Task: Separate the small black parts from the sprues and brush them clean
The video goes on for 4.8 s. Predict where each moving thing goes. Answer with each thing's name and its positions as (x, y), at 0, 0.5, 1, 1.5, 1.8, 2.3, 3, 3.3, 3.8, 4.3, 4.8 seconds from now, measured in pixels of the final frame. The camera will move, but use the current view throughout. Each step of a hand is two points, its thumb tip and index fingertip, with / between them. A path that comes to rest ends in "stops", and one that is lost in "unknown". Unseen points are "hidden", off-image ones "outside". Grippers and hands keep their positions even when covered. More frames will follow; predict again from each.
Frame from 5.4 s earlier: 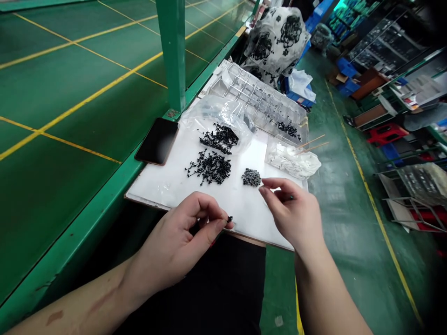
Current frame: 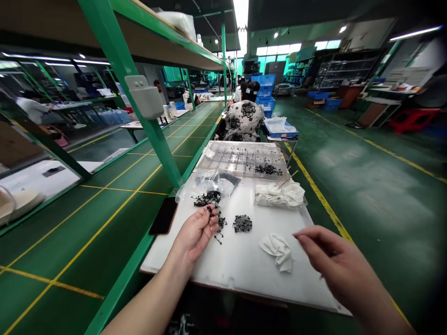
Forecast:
thin blue-handled brush: hidden hidden hidden hidden hidden hidden (316, 235) (301, 266) (298, 269) hidden hidden
small black plastic stem: hidden (250, 238) (243, 246) (248, 253) (250, 252) (251, 258) (246, 263) (241, 260) (241, 261) (231, 261) (228, 268)
left hand: (215, 207)/(215, 210) (253, 235)/(249, 231) (245, 242)/(249, 236) (243, 240)/(250, 247) (252, 254)/(251, 263) (251, 262)/(253, 273) (244, 265)/(247, 270) (239, 262)/(243, 268) (239, 264)/(242, 269) (230, 265)/(231, 271) (227, 269)/(230, 279)
right hand: (294, 238)/(294, 242) (255, 244)/(252, 245) (251, 251)/(249, 253) (256, 249)/(252, 250) (255, 254)/(248, 251) (257, 261)/(248, 255) (410, 228)/(330, 220) (371, 249)/(330, 265) (369, 250)/(329, 266) unknown

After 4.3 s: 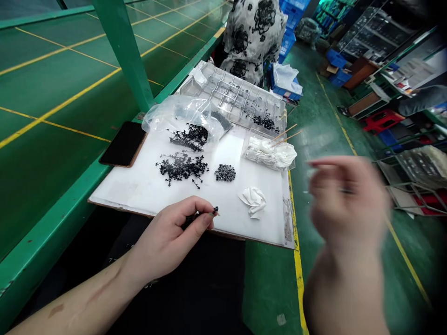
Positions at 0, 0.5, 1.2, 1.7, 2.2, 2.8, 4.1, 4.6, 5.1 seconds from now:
thin blue-handled brush: hidden hidden (297, 215) (311, 272) (291, 261) (272, 253) hidden hidden hidden
small black plastic stem: (215, 209) (209, 215) (227, 219) (259, 243) (249, 240) (229, 235) (228, 226) stops
tiny black ring part: hidden hidden (259, 199) (270, 248) (253, 240) hidden hidden hidden hidden
left hand: (214, 214)/(213, 218) (208, 216)/(209, 225) (223, 224)/(226, 233) (249, 248)/(256, 254) (239, 245)/(248, 253) (222, 230)/(225, 230) (227, 225)/(215, 230) (226, 229)/(212, 234) (222, 228)/(208, 235)

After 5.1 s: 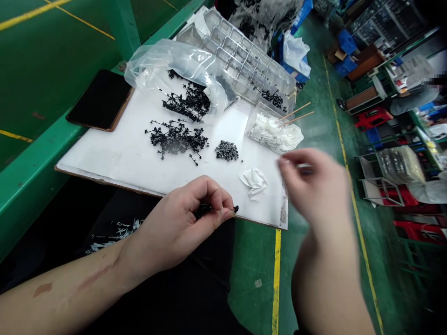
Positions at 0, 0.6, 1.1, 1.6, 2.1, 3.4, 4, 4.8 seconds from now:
thin blue-handled brush: hidden hidden (306, 241) (294, 230) (293, 226) hidden hidden hidden
small black plastic stem: (235, 208) (227, 206) (240, 216) (238, 218) (241, 214) hidden hidden hidden
small black plastic stem: hidden hidden hidden hidden hidden hidden (226, 192) (251, 196)
left hand: (230, 208)/(215, 215) (222, 205)/(207, 211) (229, 216)/(218, 226) (222, 218)/(216, 232) (224, 214)/(217, 228) (204, 177)/(199, 170) (237, 177)/(228, 177) (228, 181)/(219, 190)

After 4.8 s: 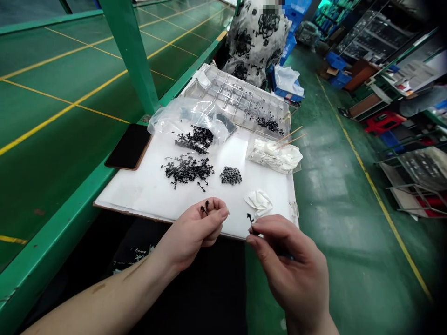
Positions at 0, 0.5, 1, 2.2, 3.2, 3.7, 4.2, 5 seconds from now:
thin blue-handled brush: hidden (276, 251) (261, 252) (274, 221) (263, 235) (267, 235) (340, 188) hidden
small black plastic stem: (251, 221) (238, 235) (219, 239) (198, 209) (203, 212) (202, 213) (192, 213) (195, 221)
left hand: (230, 209)/(223, 217) (216, 211)/(213, 233) (219, 236)/(221, 245) (198, 210)/(197, 218) (200, 214)/(198, 221) (199, 216)/(198, 222) (192, 215)/(190, 222) (189, 224)/(190, 232)
right hand: (251, 240)/(252, 233) (235, 240)/(242, 239) (222, 244)/(219, 239) (341, 222)/(307, 229) (335, 228)/(296, 237) (343, 230)/(303, 239) (288, 167)/(280, 163) (243, 184)/(243, 185)

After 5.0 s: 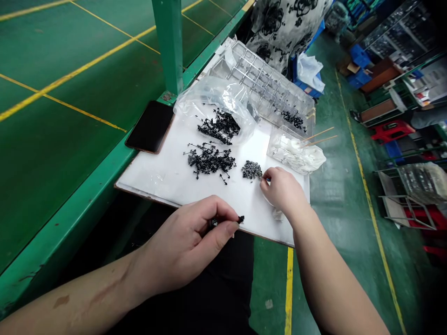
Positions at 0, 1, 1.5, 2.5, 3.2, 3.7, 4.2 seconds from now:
thin blue-handled brush: hidden (323, 251) (323, 258) (353, 231) (336, 256) (338, 261) (386, 203)
small black plastic stem: (240, 220) (263, 236) (254, 229) (252, 221) (259, 224) (259, 224) (248, 223)
tiny black ring part: (262, 178) (266, 238) (271, 237) hidden hidden hidden hidden
left hand: (235, 222)/(234, 230) (252, 236)/(260, 250) (255, 229)/(247, 234) (248, 222)/(247, 229) (255, 227)/(254, 234) (252, 227)/(252, 236) (243, 225)/(243, 230)
right hand: (265, 180)/(265, 182) (262, 243)/(262, 237) (265, 243)/(275, 248) outside/(383, 241) outside/(402, 295) outside/(400, 297) (321, 184)/(310, 182)

